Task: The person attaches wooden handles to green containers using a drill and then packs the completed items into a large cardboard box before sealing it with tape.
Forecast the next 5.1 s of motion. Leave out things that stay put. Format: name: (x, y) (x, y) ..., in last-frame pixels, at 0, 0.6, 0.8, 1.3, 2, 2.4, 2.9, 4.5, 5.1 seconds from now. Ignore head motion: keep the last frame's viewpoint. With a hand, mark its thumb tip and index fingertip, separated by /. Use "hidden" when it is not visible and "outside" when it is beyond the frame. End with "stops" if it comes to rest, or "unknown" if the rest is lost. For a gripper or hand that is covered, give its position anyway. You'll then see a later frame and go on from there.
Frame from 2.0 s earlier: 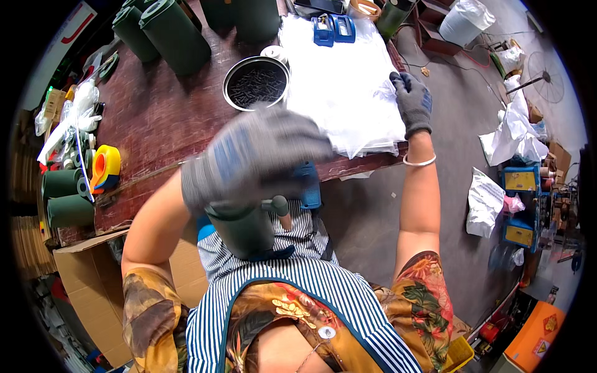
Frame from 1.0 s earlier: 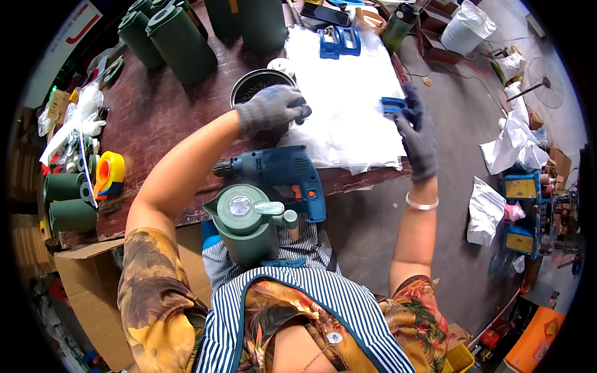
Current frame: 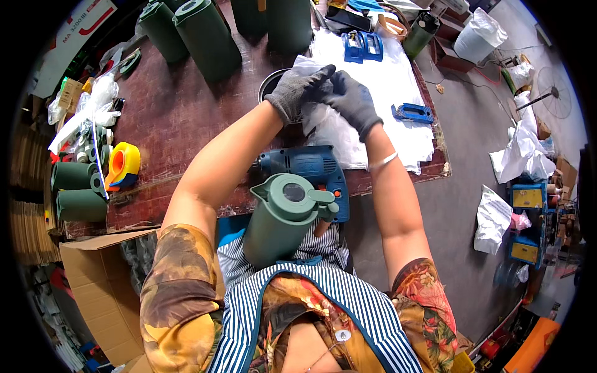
green jug with wooden handle: (280, 219) (283, 231) (266, 233) (240, 239) (214, 284) (166, 339) hidden hidden hidden
clear plastic bag: (326, 117) (294, 124) (239, 176) (224, 231) (215, 276) (164, 337) hidden hidden hidden
blue electric drill: (308, 165) (308, 165) (308, 165) (308, 165) (308, 165) (308, 165) (308, 165) (334, 180) (334, 181)
left hand: (323, 92)/(328, 70) (308, 179)/(308, 156) (243, 231)/(236, 220) (247, 288)/(244, 275) (203, 256)/(204, 229) (152, 369)/(141, 357) (201, 301)/(200, 295) (214, 246)/(198, 212) (304, 104)/(306, 93)
right hand: (317, 94)/(330, 85) (347, 219)/(347, 206) (307, 216)/(302, 204) (283, 246)/(273, 240) (309, 282)/(298, 272) (280, 265)/(266, 252) (291, 263)/(279, 249) (346, 222)/(374, 188) (346, 224)/(374, 190)

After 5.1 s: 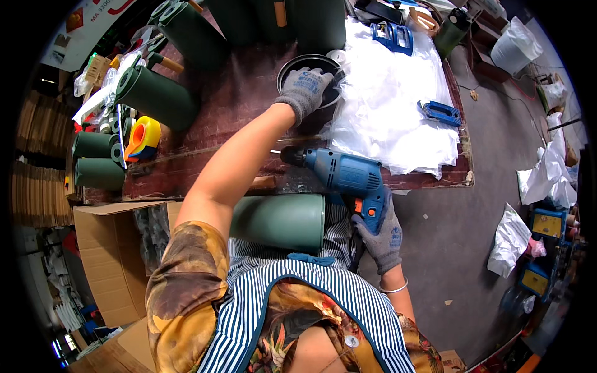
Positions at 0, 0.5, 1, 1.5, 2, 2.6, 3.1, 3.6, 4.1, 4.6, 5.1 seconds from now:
green jug with wooden handle: (275, 220) (275, 220) (275, 220) (275, 220) (275, 220) (267, 224) (267, 229) (266, 227) (262, 224) (261, 225) (245, 226)
blue electric drill: (347, 173) (348, 171) (350, 172) (350, 178) (347, 177) (378, 187) (381, 185) (353, 178) (350, 175) (350, 175) (341, 173)
small black screw: hidden hidden (271, 89) (248, 155) (256, 156) (281, 171) (288, 194) hidden hidden hidden hidden
left hand: (325, 91)/(328, 80) (329, 92)/(338, 76) (265, 102)/(269, 84) (245, 155)/(254, 148) (245, 163)/(259, 148) (245, 194)/(248, 175) (245, 197)/(249, 175) (242, 197)/(247, 179) (240, 195)/(245, 179) (241, 197)/(247, 180) (225, 218)/(231, 198)
right hand: (355, 220)/(390, 188) (356, 218)/(390, 187) (360, 218)/(385, 190) (367, 224)/(385, 199) (377, 212)/(380, 197) (418, 202)/(397, 209) (422, 195)/(407, 207) (393, 181)/(378, 198) (390, 179)/(375, 198) (386, 182)/(374, 195) (373, 186)/(359, 190)

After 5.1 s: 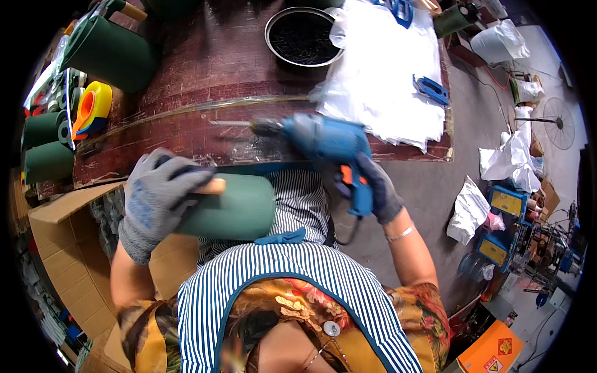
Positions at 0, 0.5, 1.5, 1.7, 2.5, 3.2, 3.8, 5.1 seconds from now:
green jug with wooden handle: (222, 205) (251, 171) (268, 186) (268, 186) (232, 203) (218, 244) (109, 326) hidden
green jug with wooden handle: (110, 53) (110, 53) (110, 53) (110, 53) (110, 53) (110, 53) (110, 53) (152, 111)
clear plastic bag: hidden hidden (389, 60) (380, 54) (201, 165) (221, 220) (105, 314) hidden
blue electric drill: (328, 140) (305, 118) (305, 118) (305, 118) (305, 118) (305, 118) (305, 118) (341, 140)
left hand: (199, 199)/(206, 174) (305, 190)/(307, 188) (392, 33)/(384, 35) (368, 10)/(373, 18) (202, 218)/(202, 204) (228, 199)/(239, 158) (117, 353)/(108, 351) (73, 108)/(74, 86)
right hand: (363, 156)/(345, 159) (366, 88)/(379, 75) (430, 62)/(427, 57) (398, 78)/(388, 77) (285, 195)/(279, 180) (292, 255)/(278, 246) (277, 244)/(256, 221) (350, 186)/(385, 163)

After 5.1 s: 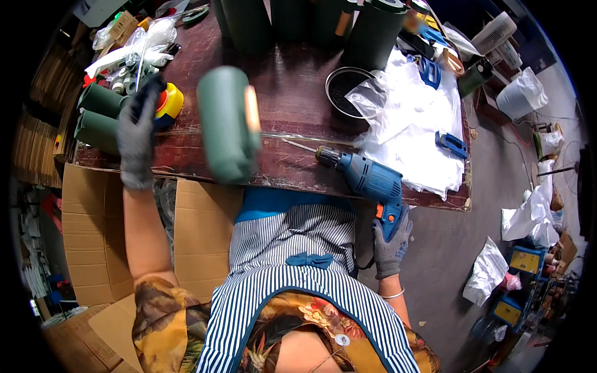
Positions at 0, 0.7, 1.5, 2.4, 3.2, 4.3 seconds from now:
green jug with wooden handle: (227, 124) (247, 140) (293, 217) stops
small black screw: hidden hidden hidden hidden (289, 105) (282, 131)
left hand: (162, 93)/(166, 76) (279, 202)/(287, 170) (255, 170)/(263, 149) (336, 97)/(333, 85) (287, 110)/(293, 105) (278, 127)/(285, 129)
right hand: (376, 223)/(407, 205) (372, 221)/(404, 201) (371, 226)/(404, 204) (372, 225)/(405, 201) (370, 226)/(402, 204) (385, 218)/(388, 208)

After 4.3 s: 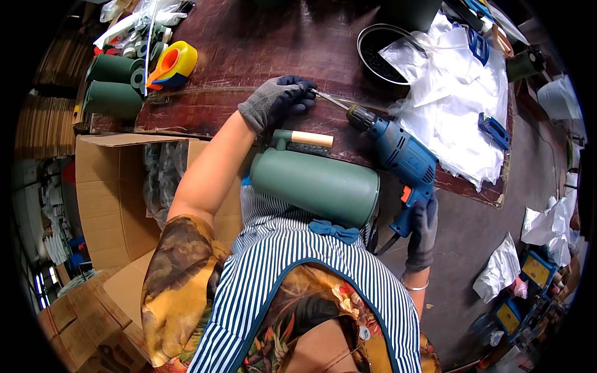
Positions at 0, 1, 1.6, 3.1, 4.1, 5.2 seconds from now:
green jug with wooden handle: (314, 186) (305, 191) (305, 187) (281, 182) (310, 165) (300, 183)
clear plastic bag: hidden hidden hidden hidden (436, 93) (291, 116)
blue electric drill: (407, 157) (434, 184) (415, 164) (399, 171) (386, 140) (386, 140)
small black screw: (310, 89) (329, 157) hidden hidden hidden hidden
left hand: (305, 84)/(313, 87) (283, 155)/(299, 135) (283, 153)/(295, 135) (252, 161)/(262, 137) (448, 79)/(452, 51) (260, 162)/(256, 150)
right hand: (415, 201)/(420, 189) (463, 207)/(445, 209) (448, 173)/(425, 184) (427, 191)/(405, 188) (450, 81)/(451, 72) (355, 164)/(350, 152)

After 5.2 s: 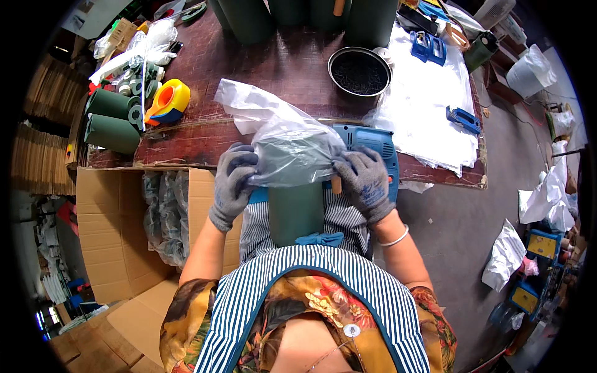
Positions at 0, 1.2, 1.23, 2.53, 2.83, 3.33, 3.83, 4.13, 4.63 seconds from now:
green jug with wooden handle: (295, 191) (268, 212) (268, 212) (278, 200) (278, 200) (278, 200) (278, 200) (278, 200) (262, 212)
clear plastic bag: (280, 135) (233, 163) (233, 163) (238, 129) (241, 121) (248, 119) (263, 153) (281, 192) (256, 215)
left hand: (257, 179)/(253, 168) (242, 203)/(238, 187) (242, 203)/(240, 187) (259, 190)/(260, 176) (249, 176)/(253, 170) (234, 150)/(231, 145) (248, 200)/(244, 191) (242, 242)/(242, 226) (245, 197)/(264, 185)
right hand: (341, 171)/(335, 161) (301, 187)/(299, 177) (300, 183)/(298, 172) (310, 156)/(312, 143) (320, 164)/(320, 152) (320, 144)/(316, 136) (316, 214)/(319, 202) (323, 257)/(318, 246) (329, 241)/(326, 230)

